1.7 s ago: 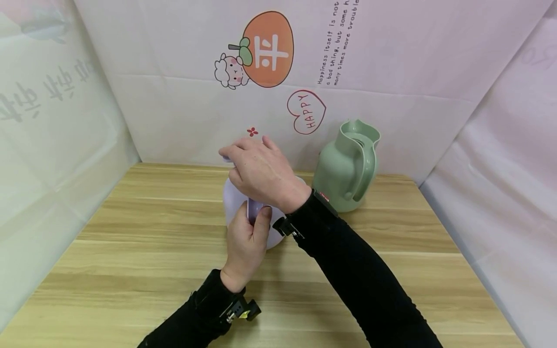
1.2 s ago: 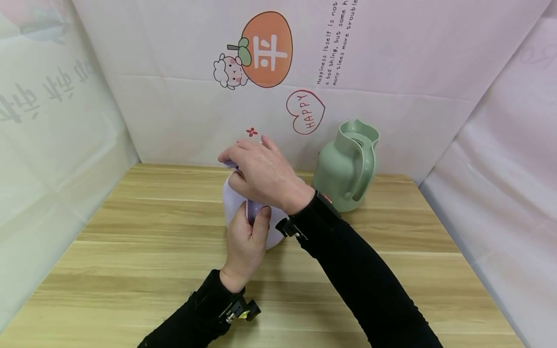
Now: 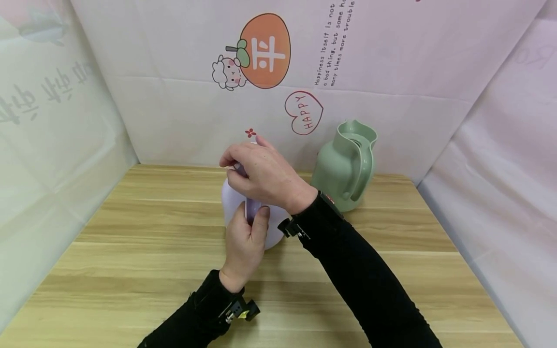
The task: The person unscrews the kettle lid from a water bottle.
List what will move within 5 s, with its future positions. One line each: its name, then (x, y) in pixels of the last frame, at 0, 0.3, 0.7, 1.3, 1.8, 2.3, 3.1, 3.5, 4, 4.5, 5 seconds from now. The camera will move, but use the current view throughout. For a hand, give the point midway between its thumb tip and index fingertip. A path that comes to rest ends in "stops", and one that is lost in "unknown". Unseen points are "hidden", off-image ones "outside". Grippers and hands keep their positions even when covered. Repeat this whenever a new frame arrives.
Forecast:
purple and white kettle lid: (241, 168) (251, 155) (246, 153) stops
right hand: (234, 168) (232, 148) (244, 157) (246, 157) (246, 158) (245, 158) (243, 156) (245, 158) (247, 160) (245, 159) (242, 159)

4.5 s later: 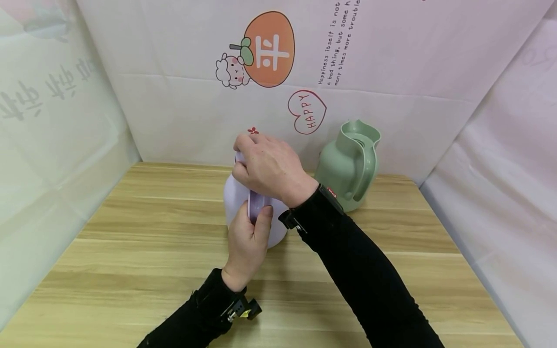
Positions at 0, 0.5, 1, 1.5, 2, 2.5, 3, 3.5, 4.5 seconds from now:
purple and white kettle lid: (246, 157) (248, 157) (262, 155) (263, 153) (265, 148) (263, 145) (260, 145) (257, 146) (248, 150)
right hand: (248, 158) (245, 158) (244, 161) (242, 162) (239, 161) (236, 158) (234, 151) (248, 154) (250, 156)

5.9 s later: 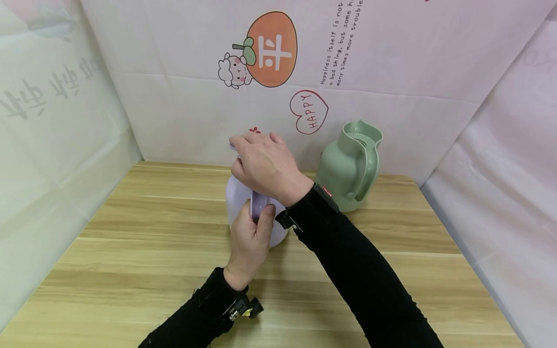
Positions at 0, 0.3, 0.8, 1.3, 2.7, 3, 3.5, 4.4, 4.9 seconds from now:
purple and white kettle lid: (240, 151) (238, 151) (237, 153) (238, 156) (244, 165) (245, 165) (249, 162) (256, 150) (252, 150)
right hand: (242, 149) (241, 150) (241, 153) (240, 155) (236, 169) (241, 163) (247, 164) (243, 151) (249, 153)

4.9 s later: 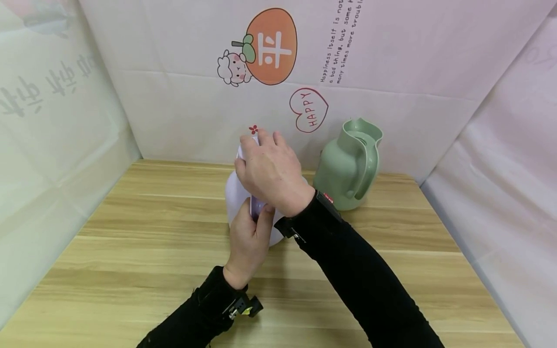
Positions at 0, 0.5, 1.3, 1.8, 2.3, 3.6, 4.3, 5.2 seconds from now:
purple and white kettle lid: (252, 148) (248, 153) (249, 156) (252, 154) (253, 153) (258, 141) (266, 136) (291, 138)
right hand: (248, 151) (250, 152) (251, 155) (250, 152) (250, 150) (257, 132) (271, 121) (307, 116)

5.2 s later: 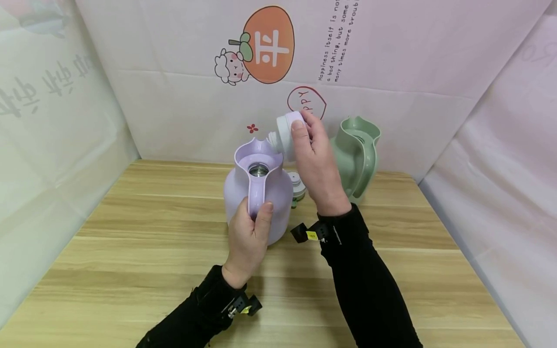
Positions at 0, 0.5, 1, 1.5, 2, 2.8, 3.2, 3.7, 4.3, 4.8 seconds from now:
purple kettle: (259, 191) (259, 191) (259, 191) (259, 191) (259, 191) (258, 190) (255, 187) (249, 185) (242, 182) (236, 178)
purple and white kettle lid: (288, 136) (303, 146) (309, 156) (310, 163) (309, 169) (307, 174) (305, 175) (303, 176) stops
left hand: (273, 206) (273, 207) (273, 206) (273, 204) (273, 204) (270, 204) (263, 201) (254, 194) (246, 189) (240, 184)
right hand: (304, 115) (323, 125) (325, 141) (326, 150) (326, 156) (325, 162) (323, 163) (321, 164) (318, 165) (316, 166)

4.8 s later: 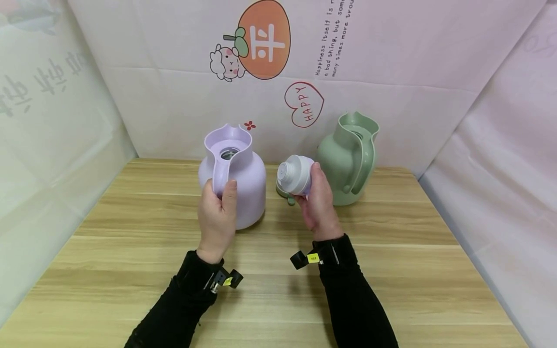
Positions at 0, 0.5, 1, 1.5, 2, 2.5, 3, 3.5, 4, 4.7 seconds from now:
purple kettle: (232, 176) (226, 173) (221, 170) (217, 167) (215, 166) (215, 166) (215, 163) (213, 160) stops
purple and white kettle lid: (297, 175) (294, 176) (293, 177) (290, 178) (288, 179) (286, 180) (285, 181) (284, 181) (281, 182) (272, 184)
left hand: (236, 182) (229, 178) (224, 175) (218, 171) (212, 166) (207, 169) (207, 170) (204, 163) stops
right hand: (313, 163) (310, 163) (308, 164) (306, 165) (303, 165) (302, 166) (300, 167) (298, 168) (296, 169) (285, 170)

